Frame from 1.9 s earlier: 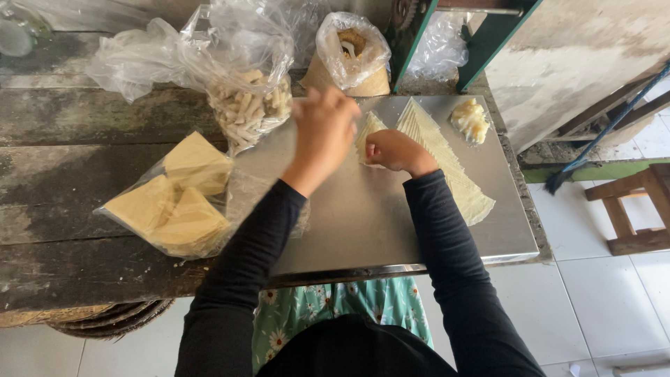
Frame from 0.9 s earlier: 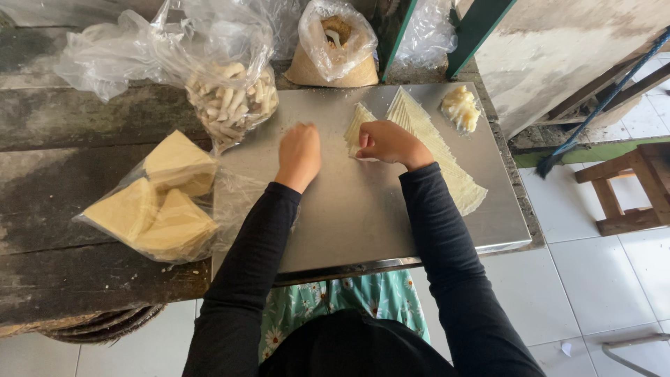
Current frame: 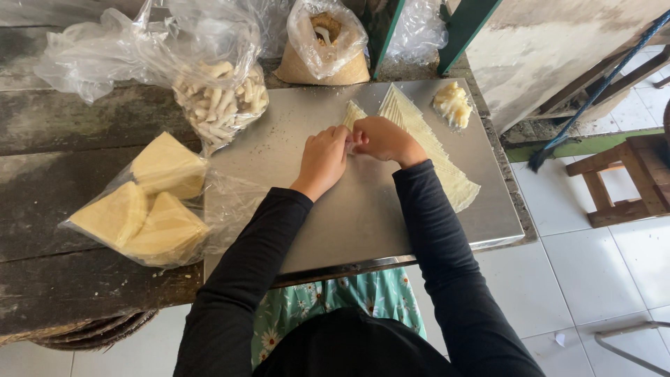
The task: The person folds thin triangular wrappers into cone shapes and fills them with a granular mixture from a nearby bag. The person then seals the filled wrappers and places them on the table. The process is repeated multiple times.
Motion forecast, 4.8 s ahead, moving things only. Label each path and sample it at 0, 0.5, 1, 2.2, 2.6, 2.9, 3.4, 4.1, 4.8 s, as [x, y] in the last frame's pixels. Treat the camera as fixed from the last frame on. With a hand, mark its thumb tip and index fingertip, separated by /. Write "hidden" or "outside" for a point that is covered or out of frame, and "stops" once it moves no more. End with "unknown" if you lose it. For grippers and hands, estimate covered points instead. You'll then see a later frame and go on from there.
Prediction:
small pale spoon: [322, 35] [322, 35] [322, 35] [340, 24] [357, 66] [342, 133] [327, 154] [347, 33] [320, 40]
thin triangular wrapper: [353, 119] [352, 132] [329, 139] [328, 143] stops
left hand: [346, 146]/[347, 141] [341, 145]/[346, 139] [312, 136]/[306, 132] [310, 142]/[304, 143] [308, 149]/[305, 143] [309, 149]/[306, 141] [308, 149]/[305, 139] [308, 145]/[308, 135] [317, 145]/[310, 135]
right hand: [354, 150]/[358, 140] [374, 94]/[379, 95] [341, 77]/[344, 70] [369, 8]/[360, 9] [390, 57]/[382, 60] [372, 119]/[365, 121] [340, 164]/[335, 157] [363, 44]/[358, 34] [347, 149]/[344, 147]

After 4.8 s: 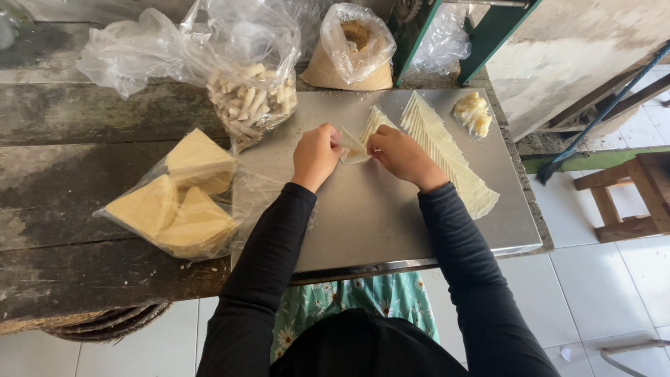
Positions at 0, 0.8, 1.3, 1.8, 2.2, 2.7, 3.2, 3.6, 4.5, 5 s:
thin triangular wrapper: [353, 149] [345, 151] [344, 146] [343, 141] [345, 144] [344, 138] [344, 142] [344, 136] hidden hidden
left hand: [343, 148]/[337, 138] [337, 159]/[339, 149] [340, 144]/[334, 139] [344, 146]/[336, 146] [343, 145]/[338, 144] [339, 138]/[337, 137] [341, 143]/[336, 140] [338, 137]/[340, 131] [275, 50]/[266, 31] [360, 151]/[364, 147]
right hand: [373, 153]/[371, 150] [350, 155]/[347, 150] [344, 146]/[349, 143] [348, 149]/[350, 146] [348, 145]/[353, 141] [349, 136]/[353, 132] [350, 142]/[352, 137] [357, 140]/[347, 128] [388, 128]/[380, 112] [377, 158]/[380, 142]

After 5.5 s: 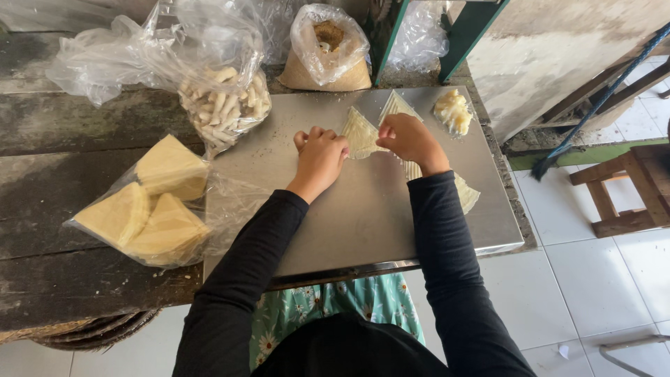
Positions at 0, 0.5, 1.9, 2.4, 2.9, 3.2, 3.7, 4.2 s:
small pale spoon: [325, 46] [325, 46] [325, 38] [342, 35] [341, 130] [334, 143] [333, 147] [329, 46]
thin triangular wrapper: hidden [359, 134] [323, 145] stops
left hand: [341, 153]/[345, 153] [347, 137]/[350, 133] [307, 146]/[305, 135] [306, 144]/[304, 135] [302, 142]/[304, 134] [305, 142]/[303, 133] [302, 139]/[303, 131] [308, 143]/[306, 134]
right hand: [381, 143]/[386, 137] [380, 123]/[383, 122] [331, 24]/[334, 27] [376, 28]/[367, 29] [373, 121]/[364, 122] [353, 143]/[349, 139] [356, 155]/[352, 150] [339, 34]/[350, 10]

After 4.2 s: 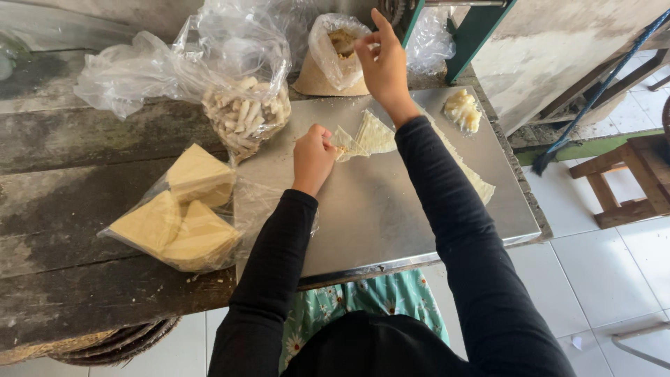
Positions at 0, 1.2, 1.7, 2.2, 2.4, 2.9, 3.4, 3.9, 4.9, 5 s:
left hand: [329, 144]/[327, 135] [333, 145]/[327, 137] [329, 143]/[326, 137] [332, 155]/[330, 151] [330, 147]/[328, 146] [333, 144]/[328, 143] [333, 143]/[331, 145] [336, 146]/[331, 144] [333, 144]/[328, 143] [333, 138]/[323, 133]
right hand: [361, 38]/[371, 15] [365, 148]/[362, 147] [339, 149]/[336, 142] [345, 156]/[337, 148] [341, 159]/[336, 147] [336, 148]/[343, 142] [339, 144]/[343, 143] [342, 149]/[346, 143] [344, 143]/[350, 139] [343, 136]/[352, 128]

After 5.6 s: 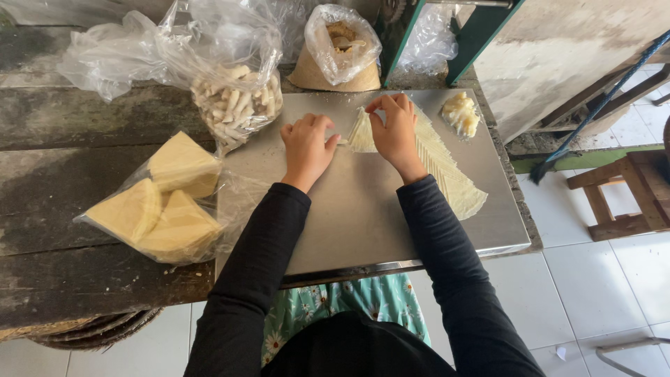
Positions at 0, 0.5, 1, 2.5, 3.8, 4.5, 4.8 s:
thin triangular wrapper: [337, 140] [331, 137] [329, 123] hidden hidden hidden hidden
thin triangular wrapper: hidden hidden hidden [363, 130] [339, 139] stops
left hand: [335, 135]/[332, 128] [326, 137]/[326, 135] [332, 118]/[327, 117] [332, 125]/[330, 120] [328, 139]/[322, 144] stops
right hand: [374, 116]/[370, 110] [337, 144]/[334, 134] [339, 126]/[336, 115] [368, 129]/[372, 127] [360, 35]/[374, 25] [361, 27]/[359, 26] [362, 27]/[364, 31]

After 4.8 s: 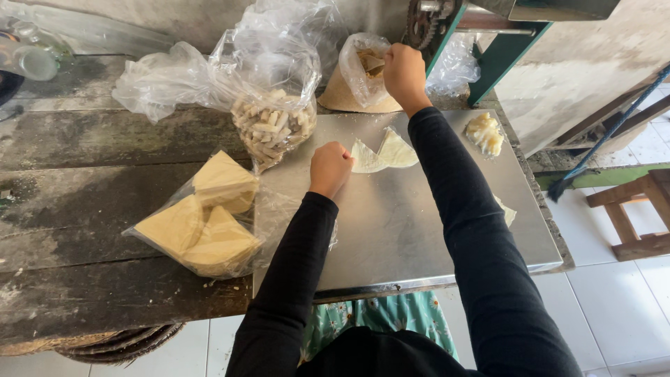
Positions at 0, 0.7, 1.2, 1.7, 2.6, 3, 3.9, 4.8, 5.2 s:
small pale spoon: [378, 68] [398, 101] [372, 164] [372, 166] [389, 70] stops
left hand: [353, 158]/[347, 160] [345, 162]/[345, 162] [345, 162]/[344, 158] [347, 163]/[344, 158] [349, 158]/[347, 153] [355, 159]/[352, 159] [353, 158]/[350, 158] [353, 157]/[350, 156] [355, 172]/[356, 163]
right hand: [388, 55]/[390, 59] [428, 104]/[421, 105] [397, 174]/[390, 164] [404, 185]/[392, 170] [385, 103]/[394, 83] [391, 171]/[384, 162] [386, 164]/[383, 161] [368, 161]/[366, 156] [365, 164]/[362, 161]

